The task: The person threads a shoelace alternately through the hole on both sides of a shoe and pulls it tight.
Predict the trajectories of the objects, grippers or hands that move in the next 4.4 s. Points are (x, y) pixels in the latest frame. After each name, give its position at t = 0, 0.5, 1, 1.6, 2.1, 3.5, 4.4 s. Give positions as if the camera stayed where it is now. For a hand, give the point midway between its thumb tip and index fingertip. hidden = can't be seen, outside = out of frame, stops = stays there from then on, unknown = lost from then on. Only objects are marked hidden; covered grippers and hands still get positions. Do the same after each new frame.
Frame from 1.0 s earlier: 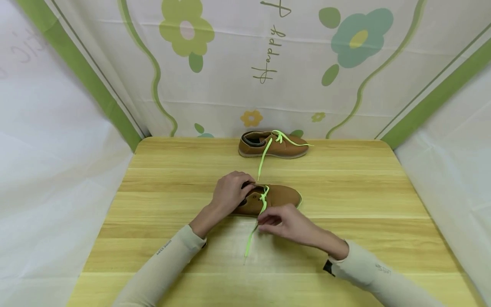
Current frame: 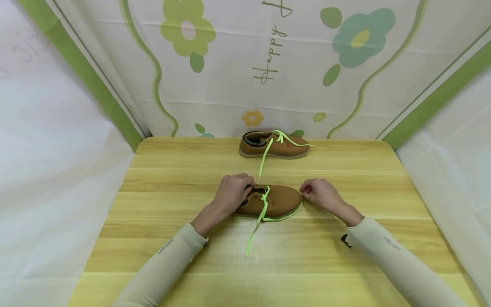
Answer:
right hand: (304, 195) (305, 191) (306, 183) (275, 181) (269, 182) (261, 184) (267, 176)

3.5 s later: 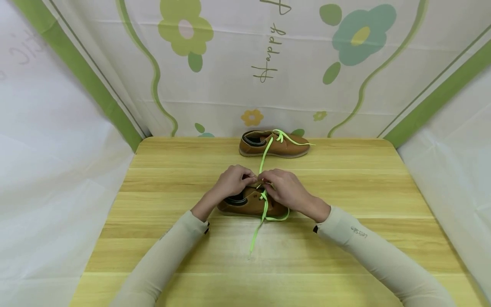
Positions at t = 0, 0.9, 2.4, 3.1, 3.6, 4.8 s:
neon green shoelace: (265, 206) (265, 202) (265, 191) (265, 193) (266, 194) (267, 199)
left hand: (256, 182) (256, 182) (256, 185) (256, 185) (251, 188) (251, 203)
right hand: (261, 184) (266, 176) (330, 141) (315, 153) (299, 164) (268, 186)

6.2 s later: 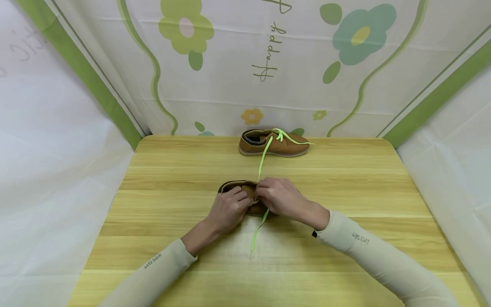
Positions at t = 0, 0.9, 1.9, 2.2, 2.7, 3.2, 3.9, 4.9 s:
neon green shoelace: (265, 215) (264, 217) (265, 200) (265, 193) (265, 193) (266, 197) (255, 219) (261, 198)
left hand: (251, 204) (250, 202) (251, 201) (251, 200) (251, 200) (251, 201) (249, 191) (251, 184)
right hand: (259, 197) (256, 201) (263, 184) (292, 161) (307, 156) (290, 172) (251, 212) (241, 236)

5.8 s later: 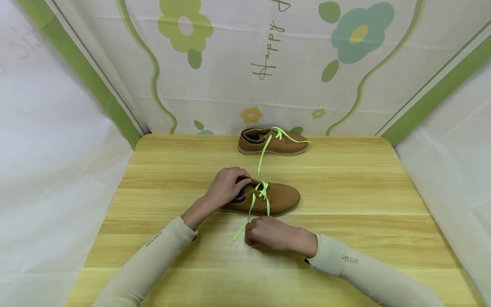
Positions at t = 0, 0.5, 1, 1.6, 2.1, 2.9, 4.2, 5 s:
right hand: (253, 247) (247, 233) (261, 195) (263, 188) (261, 186) (257, 183) (252, 182) (284, 158)

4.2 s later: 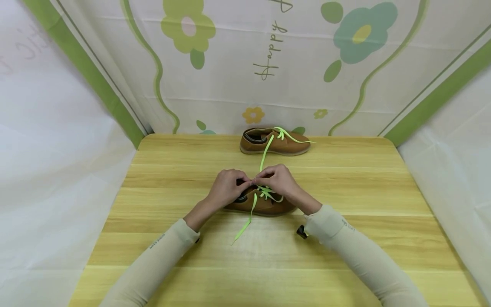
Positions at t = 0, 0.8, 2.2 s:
right hand: (253, 182) (286, 158) (303, 185)

